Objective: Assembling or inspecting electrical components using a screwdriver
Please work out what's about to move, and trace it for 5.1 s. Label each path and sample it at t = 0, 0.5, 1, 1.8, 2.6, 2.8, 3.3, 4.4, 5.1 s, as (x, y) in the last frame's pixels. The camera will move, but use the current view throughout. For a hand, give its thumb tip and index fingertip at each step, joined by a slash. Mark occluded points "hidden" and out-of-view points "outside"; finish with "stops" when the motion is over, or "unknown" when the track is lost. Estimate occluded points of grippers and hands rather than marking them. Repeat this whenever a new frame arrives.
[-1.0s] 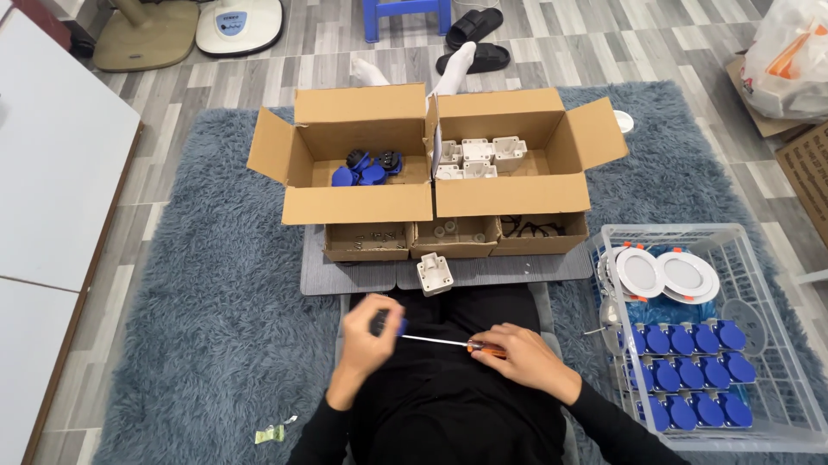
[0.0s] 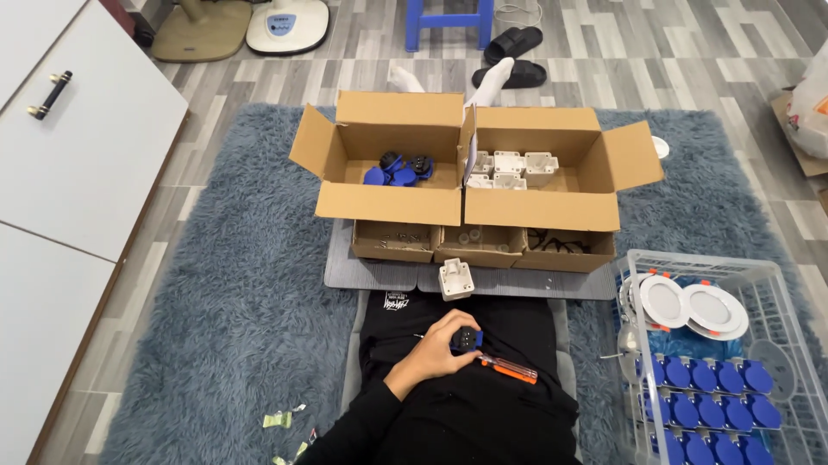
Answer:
left hand: (479, 354)/(479, 329) (480, 351)/(479, 327) (482, 353)/(475, 332) (441, 316)/(470, 330) (445, 322)/(474, 337) (449, 321)/(476, 346) (449, 320)/(476, 352) (465, 345)/(462, 320) (462, 346)/(467, 321)

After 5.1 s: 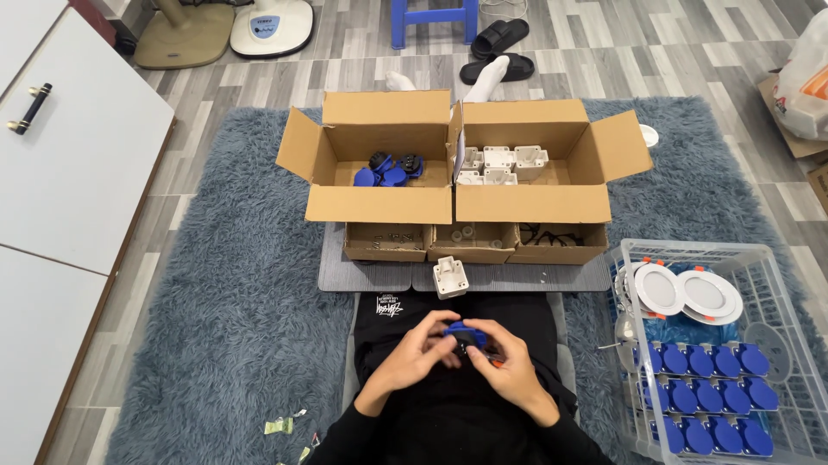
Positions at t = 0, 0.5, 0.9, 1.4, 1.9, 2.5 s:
left hand: (453, 346)/(458, 320) (461, 358)/(459, 319) (460, 362)/(464, 323) (460, 358)/(459, 323) (457, 352)/(459, 319) (464, 359)/(459, 312)

